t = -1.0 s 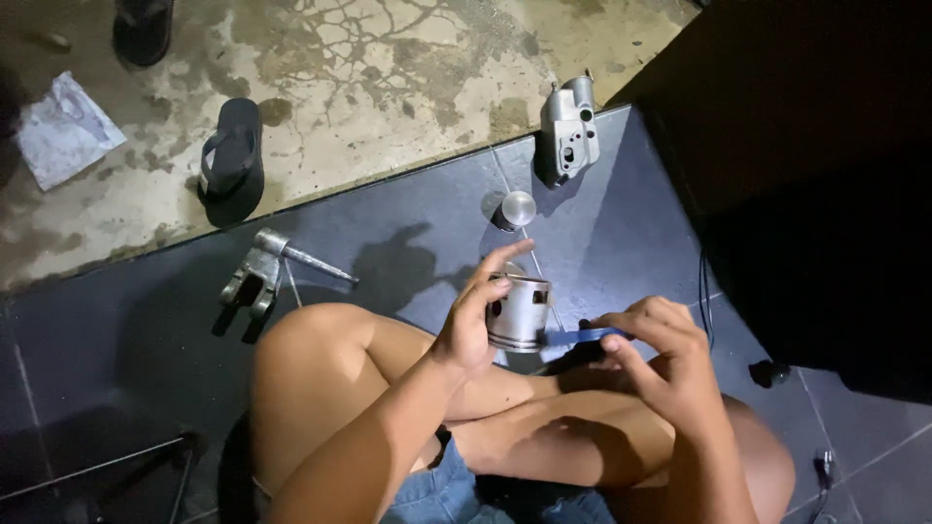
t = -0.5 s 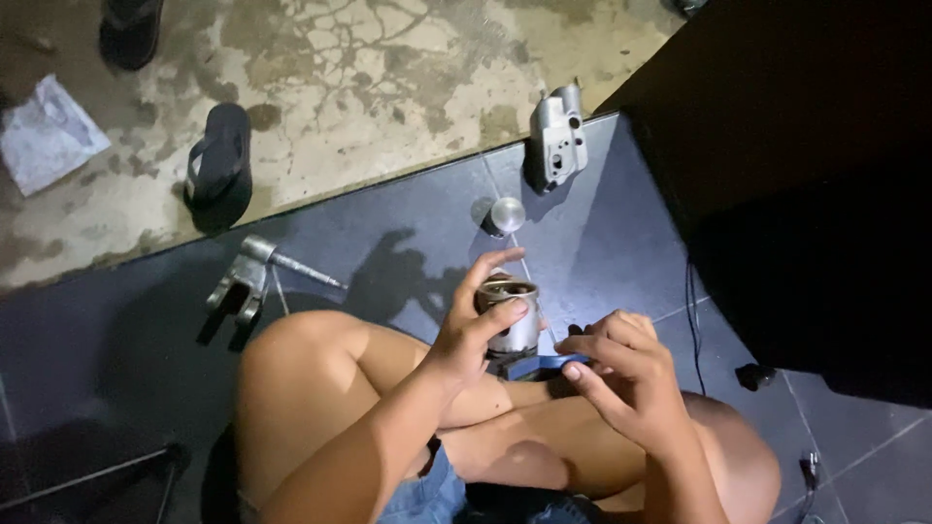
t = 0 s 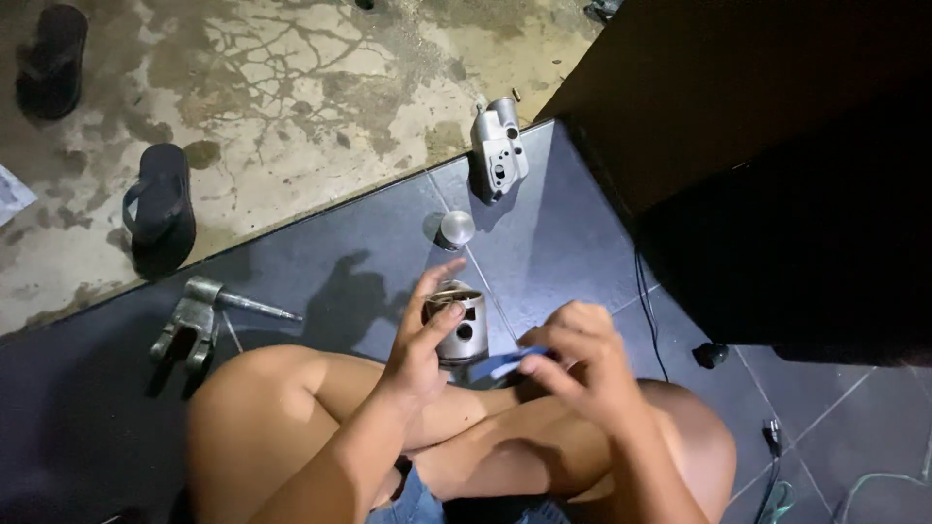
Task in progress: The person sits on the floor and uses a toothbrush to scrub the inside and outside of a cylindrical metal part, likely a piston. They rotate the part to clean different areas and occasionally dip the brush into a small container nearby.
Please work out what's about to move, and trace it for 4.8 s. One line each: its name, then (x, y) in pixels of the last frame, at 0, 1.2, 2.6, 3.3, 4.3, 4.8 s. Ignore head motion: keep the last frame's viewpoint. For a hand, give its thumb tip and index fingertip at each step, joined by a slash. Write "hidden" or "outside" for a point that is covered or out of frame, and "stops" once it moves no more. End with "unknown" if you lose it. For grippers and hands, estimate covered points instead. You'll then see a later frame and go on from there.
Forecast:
metal piston with side ports: (457, 326) (468, 327) (468, 332) (473, 336) stops
blue toothbrush: (517, 358) (518, 352) (521, 342) (535, 336) (538, 343) (520, 361)
left hand: (457, 308)/(460, 264) (469, 304)/(476, 279) (449, 297)/(480, 283) (457, 298)/(489, 287) stops
right hand: (526, 363)/(531, 341) (514, 366)/(531, 352) (526, 345)/(549, 336) (537, 343)/(560, 341) (537, 358)/(559, 351) (522, 371)/(552, 360)

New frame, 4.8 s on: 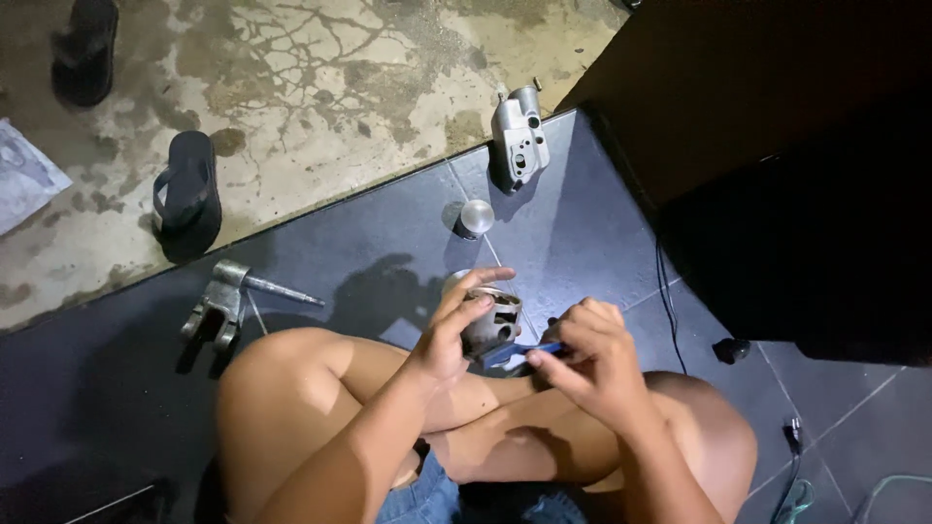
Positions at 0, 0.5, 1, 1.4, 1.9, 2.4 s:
blue toothbrush: (533, 349) (542, 327) (538, 338) (550, 323) (543, 348) (532, 352)
left hand: (484, 301)/(510, 276) (464, 292)/(498, 265) (489, 303)/(500, 285) (492, 303)/(507, 275) (492, 298)/(501, 270) (482, 302)/(499, 273)
right hand: (535, 360)/(565, 349) (545, 336)/(566, 325) (527, 361)/(564, 351) (545, 339)/(569, 334) (530, 364)/(569, 358) (539, 350)/(577, 353)

